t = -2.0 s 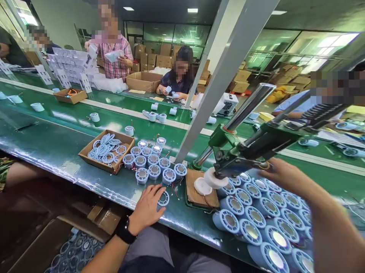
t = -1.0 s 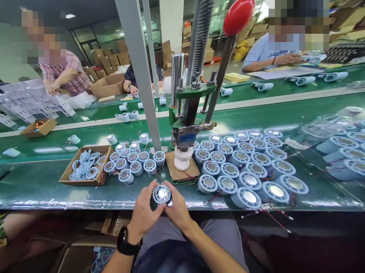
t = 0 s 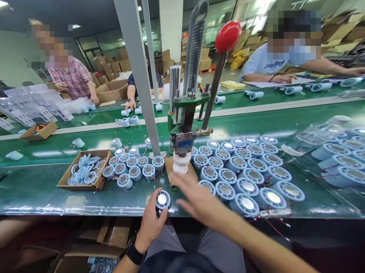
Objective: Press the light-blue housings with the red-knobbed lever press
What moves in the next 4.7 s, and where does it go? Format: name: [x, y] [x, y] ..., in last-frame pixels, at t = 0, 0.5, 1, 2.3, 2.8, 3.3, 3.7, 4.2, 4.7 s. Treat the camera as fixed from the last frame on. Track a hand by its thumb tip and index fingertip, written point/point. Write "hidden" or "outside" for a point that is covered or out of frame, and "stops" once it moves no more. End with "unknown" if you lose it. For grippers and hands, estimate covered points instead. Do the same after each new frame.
press lever with red knob: [228, 36] [215, 47] [222, 41] [225, 40] stops
light-blue housing: [163, 201] [172, 165] [179, 167] [165, 187] [156, 179] stops
light-blue housing: hidden hidden hidden hidden hidden [208, 199] [173, 203] [171, 202] [171, 201]
light-blue slotted ring: [163, 199] [172, 163] hidden [165, 186] [156, 177] stops
light-blue slotted ring: hidden hidden hidden hidden hidden hidden [147, 199] [153, 197] [170, 198]
left hand: [163, 206]/[161, 189] [178, 171]/[174, 157] [185, 169]/[183, 156] [166, 193]/[166, 177] [103, 166]/[106, 166] [91, 167]/[93, 167] [142, 197]/[149, 193] [155, 202]/[152, 186] [168, 206]/[167, 186]
right hand: [180, 193]/[170, 172] [218, 25]/[201, 43] [226, 23]/[210, 37] unknown

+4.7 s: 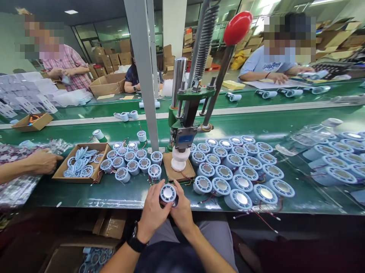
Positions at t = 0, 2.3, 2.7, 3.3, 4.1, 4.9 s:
light-blue housing: [168, 196] [139, 181] [141, 178] stops
light-blue housing: hidden hidden hidden [228, 132] [175, 197] [172, 196]
light-blue slotted ring: [168, 193] [140, 179] [141, 176] stops
light-blue slotted ring: hidden hidden hidden hidden [105, 170] [155, 201]
left hand: [166, 201]/[165, 181] [140, 189]/[134, 173] [94, 164]/[100, 158] [94, 157]/[98, 154] [100, 167]/[105, 162] [160, 205]/[150, 186]

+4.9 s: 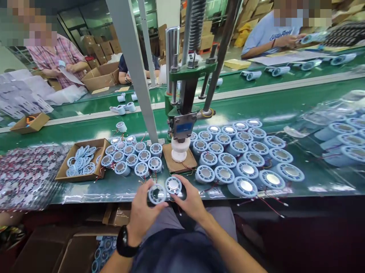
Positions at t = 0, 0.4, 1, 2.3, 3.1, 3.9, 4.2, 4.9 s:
press lever with red knob: [233, 11] [233, 11] [233, 11] hidden outside stops
light-blue housing: [174, 187] [173, 186] [173, 187] [177, 155] [131, 186] stops
light-blue housing: hidden hidden hidden hidden hidden [131, 136] [126, 133] [143, 171]
light-blue slotted ring: [157, 194] [173, 184] [173, 184] hidden [132, 183] stops
left hand: [162, 197]/[150, 179] [174, 189]/[169, 170] [176, 192]/[170, 175] [186, 156]/[171, 139] [135, 188]/[128, 177] [118, 153]/[119, 143] [125, 143]/[122, 129] [144, 176]/[142, 162]
right hand: [176, 193]/[175, 177] [175, 192]/[176, 172] [185, 190]/[174, 171] unknown

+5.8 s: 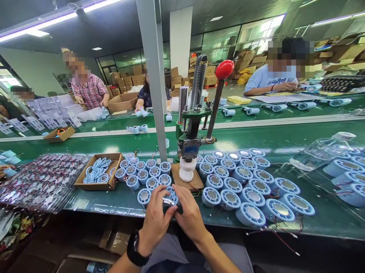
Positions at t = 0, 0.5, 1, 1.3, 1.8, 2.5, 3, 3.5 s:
light-blue housing: [171, 197] [170, 202] [172, 204] [174, 203] [181, 202] [182, 202] [182, 204] [169, 182]
star-shaped LED board with wires: hidden hidden hidden [160, 209] [145, 199] [124, 193] [98, 206] [100, 200]
left hand: [172, 203]/[170, 195] [171, 203]/[170, 191] [169, 207]/[168, 196] [168, 205]/[164, 204] [150, 201]/[148, 193] [128, 191]/[128, 185] [103, 201]/[107, 201] [101, 201]/[103, 199]
right hand: [178, 203]/[171, 185] [173, 209]/[169, 193] [172, 210]/[166, 197] [173, 206]/[171, 197] [176, 205]/[179, 195] [176, 206]/[179, 196] [175, 207]/[179, 198] [164, 186]/[165, 176]

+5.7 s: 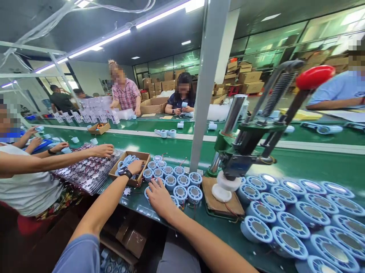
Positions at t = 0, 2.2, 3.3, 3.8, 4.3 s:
light-blue housing: [149, 193] [151, 192] [147, 184] [234, 252] [207, 226]
left hand: [147, 166]/[146, 162] [92, 186]/[91, 182] [92, 181]/[90, 180] [85, 179]/[87, 177] [91, 176]/[92, 173]

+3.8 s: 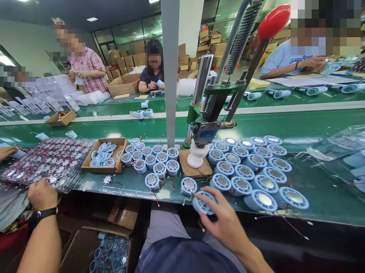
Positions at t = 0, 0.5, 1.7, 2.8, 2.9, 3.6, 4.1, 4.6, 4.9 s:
light-blue housing: [204, 203] [185, 190] [184, 188] [186, 194] stops
left hand: [49, 182]/[51, 179] [53, 177]/[56, 174] [180, 199]/[180, 184] [189, 197]/[186, 181] stops
right hand: [201, 207]/[194, 195] [181, 194]/[177, 184] [189, 186]/[183, 183] [191, 190]/[185, 189] stops

